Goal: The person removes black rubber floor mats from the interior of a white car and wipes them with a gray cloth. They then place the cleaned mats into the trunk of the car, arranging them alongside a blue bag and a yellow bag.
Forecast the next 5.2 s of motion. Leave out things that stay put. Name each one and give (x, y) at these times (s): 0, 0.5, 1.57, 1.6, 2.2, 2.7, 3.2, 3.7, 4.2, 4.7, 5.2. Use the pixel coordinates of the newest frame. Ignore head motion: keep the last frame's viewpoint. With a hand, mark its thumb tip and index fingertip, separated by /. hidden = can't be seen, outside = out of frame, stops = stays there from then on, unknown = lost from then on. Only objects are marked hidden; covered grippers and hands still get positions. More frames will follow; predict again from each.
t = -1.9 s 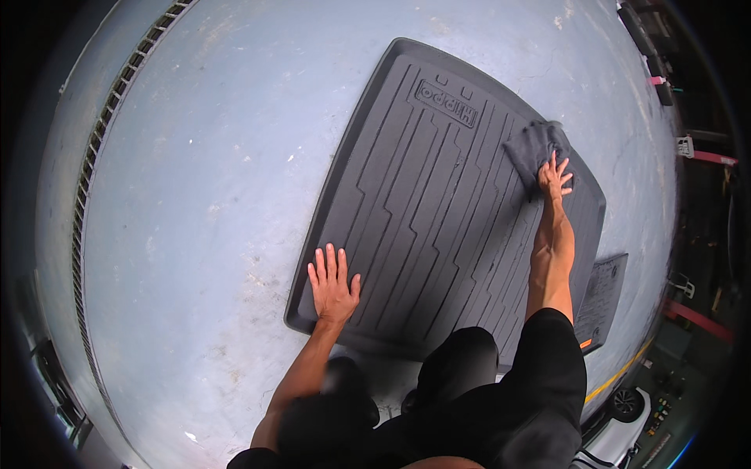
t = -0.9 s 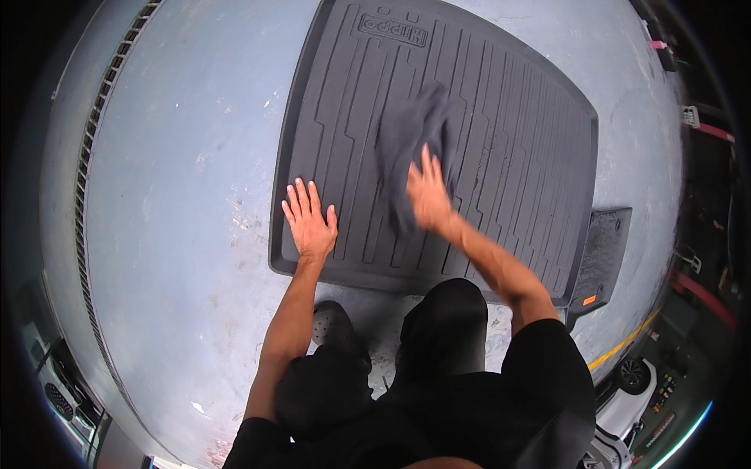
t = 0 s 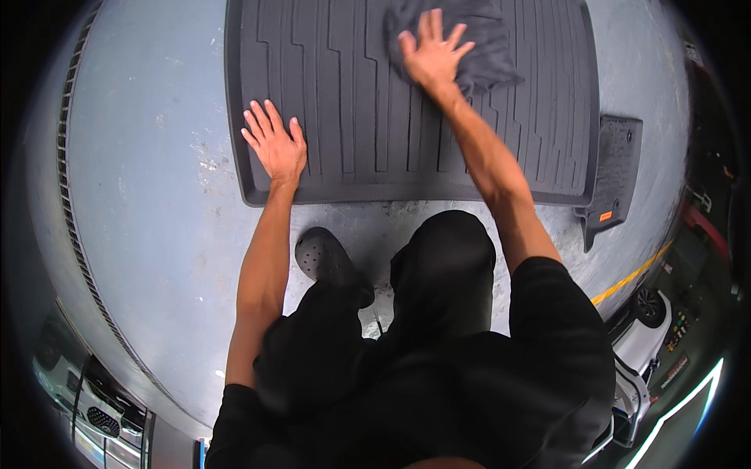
large black rubber trunk mat: (405, 82) (426, 50) (375, 90) (362, 91) (358, 73) stops
gray cloth: (455, 47) (572, 145) (473, 112) (469, 100) (456, 62) (451, 2) (490, 116) (482, 87) (464, 126) (368, 161) (438, 130)
left hand: (291, 121)/(265, 103) (286, 136)/(260, 120) (252, 208)/(256, 196) (248, 204)/(251, 192) (343, 130)/(324, 105) (339, 124)/(310, 102) (334, 122)/(308, 100) (336, 113)/(310, 92) (338, 109)/(308, 91) (324, 104)/(304, 87) (319, 103)/(306, 92)
right hand: (395, 49)/(417, 24) (531, 146)/(537, 138) (462, 101)/(474, 87) (464, 96)/(476, 83) (436, 49)/(453, 37) outside (464, 147)/(471, 137) (474, 103)/(480, 91) (453, 131)/(461, 112) (332, 199)/(318, 180) (394, 151)/(404, 141)

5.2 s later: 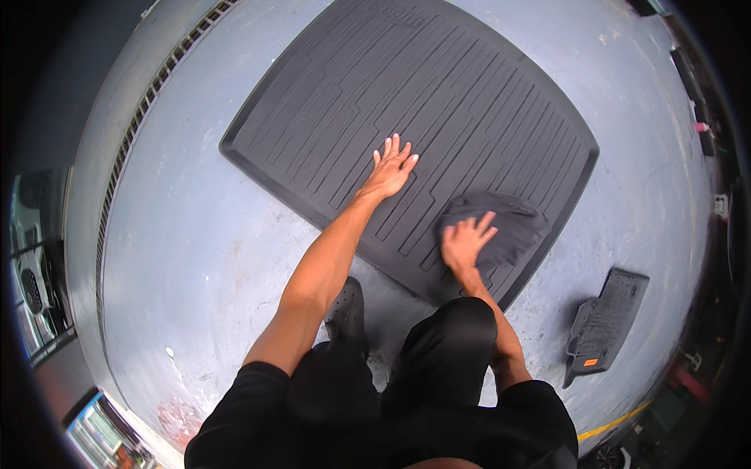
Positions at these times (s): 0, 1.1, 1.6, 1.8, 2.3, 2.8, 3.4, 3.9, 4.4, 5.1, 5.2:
large black rubber trunk mat: (417, 141) (436, 141) hidden hidden hidden hidden hidden hidden hidden hidden hidden
gray cloth: (495, 232) (489, 288) hidden hidden hidden hidden hidden hidden hidden hidden hidden
left hand: (416, 157)/(407, 143) (356, 241)/(348, 230) unknown
right hand: (450, 234)/(462, 231) (534, 299)/(524, 289) unknown

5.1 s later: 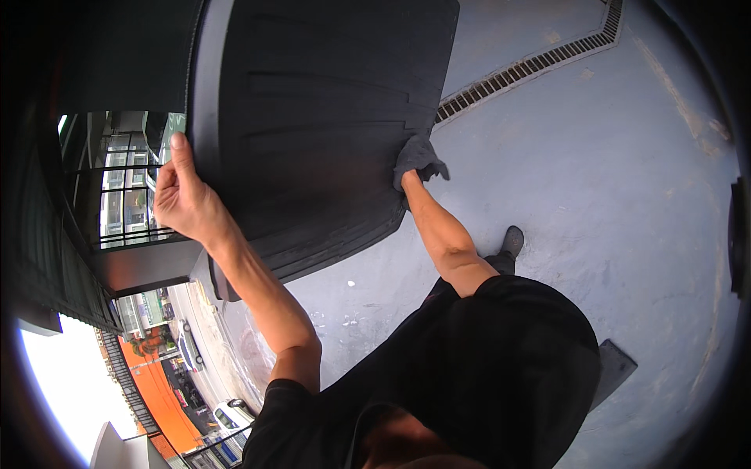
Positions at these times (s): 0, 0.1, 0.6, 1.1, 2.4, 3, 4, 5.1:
large black rubber trunk mat: (317, 141) (332, 123) (362, 115) (239, 134) (410, 81) (433, 152) (307, 135) (362, 190)
gray cloth: (419, 161) (393, 158) (413, 165) (442, 79) (512, 83) (516, 55) (428, 123) (440, 140)
left hand: (183, 131)/(206, 153) (239, 117)/(256, 138) (273, 100)/(294, 113) (140, 315)/(146, 295) outside/(352, 25) (389, 96)/(341, 131) (128, 285)/(146, 317) (295, 162)/(268, 183)
right hand: (410, 138)/(419, 132) (380, 151)/(389, 143) (402, 146)/(401, 143) (444, 62)/(444, 57) (457, 90)/(485, 69) (512, 52)/(520, 32) (418, 96)/(429, 87) (451, 147)/(459, 137)

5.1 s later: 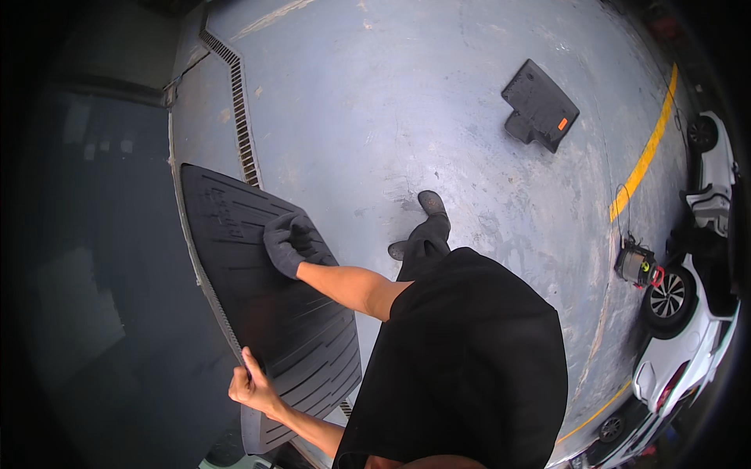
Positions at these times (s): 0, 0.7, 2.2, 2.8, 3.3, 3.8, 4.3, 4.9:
large black rubber trunk mat: (282, 311) (427, 176) (586, 411) (559, 435) (558, 440) (561, 450) (564, 451) (577, 451)
gray cloth: (290, 240) (524, 81) (539, 120) (539, 120) hidden hidden hidden hidden
left hand: (241, 351)/(252, 379) (342, 265)/(332, 298) (572, 429)/(572, 428) (550, 449)/(556, 444) (618, 414)/(620, 412) (581, 361)/(578, 357) (622, 399)/(621, 396) (602, 393)/(601, 390)
right hand: (287, 232)/(280, 223) (548, 92)/(549, 96) (535, 416)/(537, 401) (545, 448)/(546, 446) (537, 457)/(538, 454) (545, 467)/(545, 465) (552, 465)/(551, 463) (565, 467)/(565, 465)

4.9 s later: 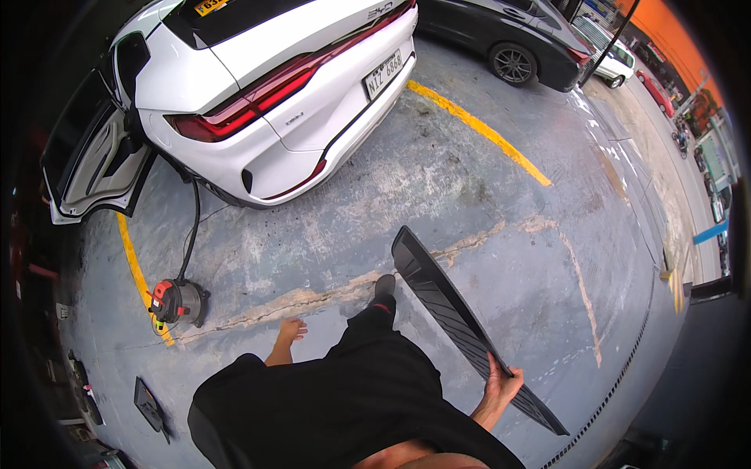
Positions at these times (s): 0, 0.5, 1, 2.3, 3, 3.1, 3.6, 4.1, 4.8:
large black rubber trunk mat: (464, 328) (500, 221) (507, 161) (529, 92) (544, 107) (546, 109) (555, 108) (576, 99) (579, 121)
white car tailgate: (329, 49) (329, 49) (329, 49) (368, 24) (404, 21) (404, 21) (404, 21) (404, 21) hidden
left hand: (304, 317)/(304, 316) (372, 60)/(367, 68) (381, 64)/(376, 68) (390, 63)/(388, 69) (486, 106)/(474, 104) (490, 109)/(478, 106) (524, 123)/(515, 113) (583, 89)/(579, 86) (589, 92)/(588, 89)
right hand: (512, 366)/(507, 361) (549, 263)/(541, 258) (560, 177)/(553, 180) (551, 97)/(544, 98) (574, 122)/(567, 119) (576, 123)/(569, 120) (585, 105)/(579, 103) (579, 98)/(572, 100) (584, 142)/(584, 145)

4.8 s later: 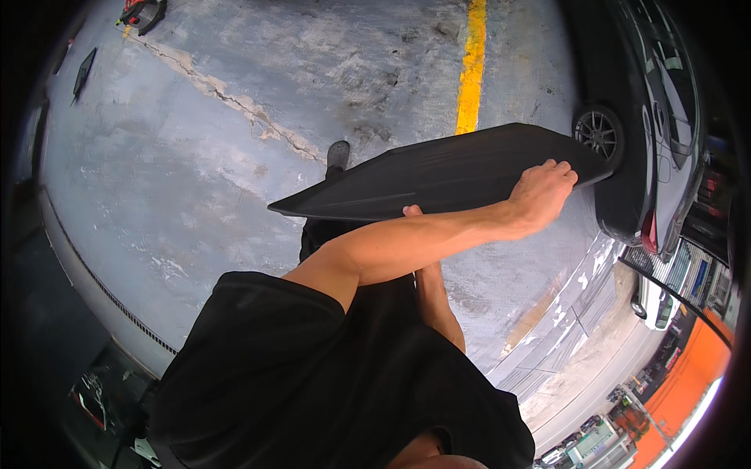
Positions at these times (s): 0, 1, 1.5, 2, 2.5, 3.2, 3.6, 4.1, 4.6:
large black rubber trunk mat: (446, 176) (472, 204) (426, 174) (347, 182) (378, 71) outside outside hidden outside
left hand: (557, 194)/(563, 189) (556, 272)/(562, 272) (504, 249)/(507, 228) (378, 253)/(361, 218) (233, 30)/(234, 23) unknown
right hand: (409, 209)/(406, 213) (391, 241)/(390, 223) (519, 253)/(497, 235) (498, 234)/(486, 228) (511, 151)/(515, 140) outside outside outside outside

